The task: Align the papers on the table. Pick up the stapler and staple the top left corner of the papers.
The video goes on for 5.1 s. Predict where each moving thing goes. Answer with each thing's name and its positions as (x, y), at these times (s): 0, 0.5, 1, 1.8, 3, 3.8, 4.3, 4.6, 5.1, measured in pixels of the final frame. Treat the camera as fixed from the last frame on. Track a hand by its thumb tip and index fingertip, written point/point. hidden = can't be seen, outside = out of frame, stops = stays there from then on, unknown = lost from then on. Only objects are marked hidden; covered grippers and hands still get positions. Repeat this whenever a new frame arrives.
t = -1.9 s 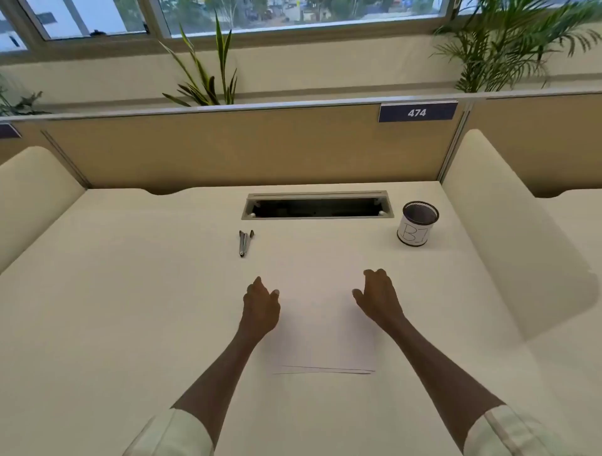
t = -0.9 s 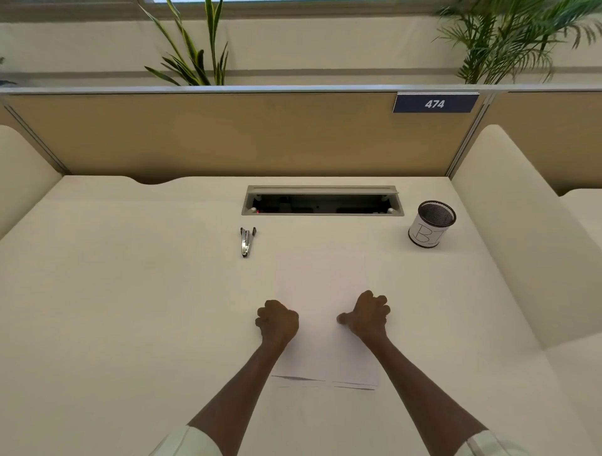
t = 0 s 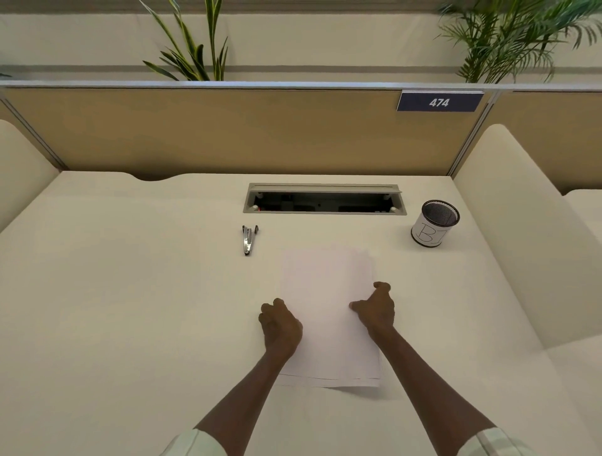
stack of white papers: (329, 314) (334, 286) (342, 233) (342, 249) (336, 254) (286, 282) (249, 284) (239, 277) (218, 272)
left hand: (294, 316)/(283, 305) (301, 267)/(299, 260) (298, 235)/(295, 227) (302, 247)/(295, 240) (294, 265)/(289, 262) (249, 288)/(244, 283) (234, 207)/(230, 195) (225, 209)/(229, 209) (197, 222)/(199, 218)
right hand: (352, 305)/(373, 290) (364, 284)/(367, 273) (369, 249)/(376, 236) (362, 259)/(371, 244) (356, 274)/(362, 261) (320, 238)/(317, 247) (280, 243)/(281, 254) (264, 238)/(269, 249) (252, 226)/(266, 231)

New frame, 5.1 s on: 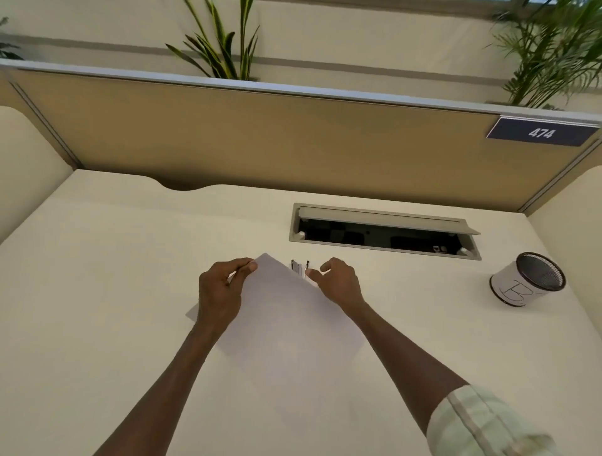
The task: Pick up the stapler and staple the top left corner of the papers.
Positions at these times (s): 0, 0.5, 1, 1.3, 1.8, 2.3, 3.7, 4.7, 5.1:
stack of white papers: (277, 337) (263, 333) (275, 337) (284, 338) (295, 348) (302, 348) (282, 354) (268, 336) (286, 342)
small silver stapler: (300, 269) (298, 271) (324, 253) (344, 268) (346, 270) (354, 269) (351, 269) hidden hidden
left hand: (251, 266)/(254, 260) (241, 264)/(244, 259) (263, 256)/(265, 254) (279, 255)/(279, 252) (304, 262)/(308, 260) (312, 261)/(315, 257) (284, 271)/(288, 266) (273, 270)/(276, 265) (293, 260)/(298, 252)
right hand: (309, 268)/(322, 272) (293, 272)/(307, 261) (319, 246)/(315, 245) (330, 252)/(330, 269) (325, 290)/(323, 258) (332, 284)/(328, 261) (334, 261)/(341, 254) (293, 259)/(311, 271) (309, 301)/(311, 283)

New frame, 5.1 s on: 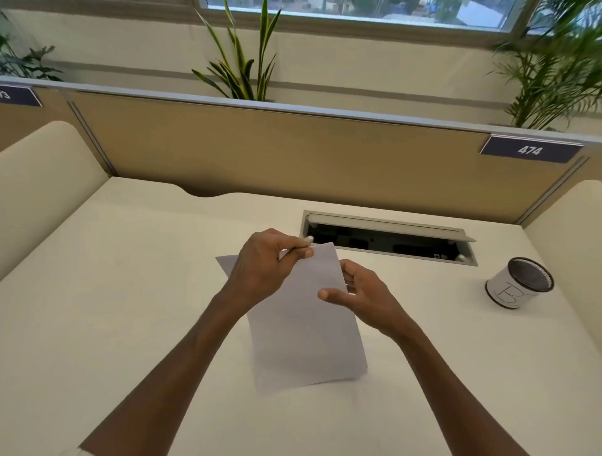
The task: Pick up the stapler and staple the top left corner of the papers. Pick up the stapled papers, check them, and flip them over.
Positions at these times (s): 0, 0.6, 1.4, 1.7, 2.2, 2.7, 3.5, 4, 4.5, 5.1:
stack of white papers: (298, 318) (405, 280) (575, 330) (572, 320) outside outside outside outside (595, 334) (435, 287)
left hand: (307, 247)/(311, 241) (319, 202)/(257, 180) (434, 227)/(439, 207) (481, 235)/(392, 174) outside outside outside outside (560, 170)/(548, 141) (417, 222)/(409, 217)
right hand: (319, 283)/(321, 270) (485, 227)/(474, 212) outside outside (532, 265)/(578, 213) outside outside outside outside (371, 341)/(453, 253)

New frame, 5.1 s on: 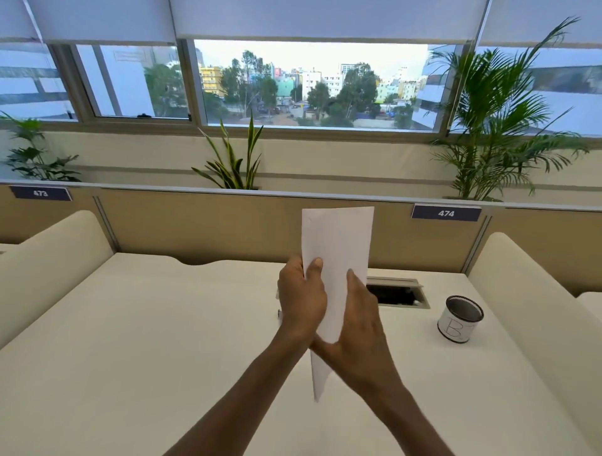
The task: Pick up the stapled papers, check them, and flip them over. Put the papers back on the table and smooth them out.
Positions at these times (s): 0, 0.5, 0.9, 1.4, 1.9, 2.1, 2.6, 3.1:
stack of white papers: (334, 291) (292, 264) (244, 275) (228, 278) (236, 304) (238, 300) (240, 290) (240, 287)
left hand: (316, 252)/(316, 252) (262, 265)/(267, 260) (234, 300)/(243, 301) (196, 290)/(191, 291) (204, 317)/(199, 307) (203, 320)/(198, 309) (205, 315)/(205, 304) (205, 313)/(207, 301)
right hand: (297, 330)/(344, 271) (292, 306)/(304, 293) (279, 285)/(273, 281) (255, 302)/(262, 288) (248, 337)/(257, 328) (243, 334)/(255, 322) (246, 322)/(258, 311) (247, 319)/(258, 308)

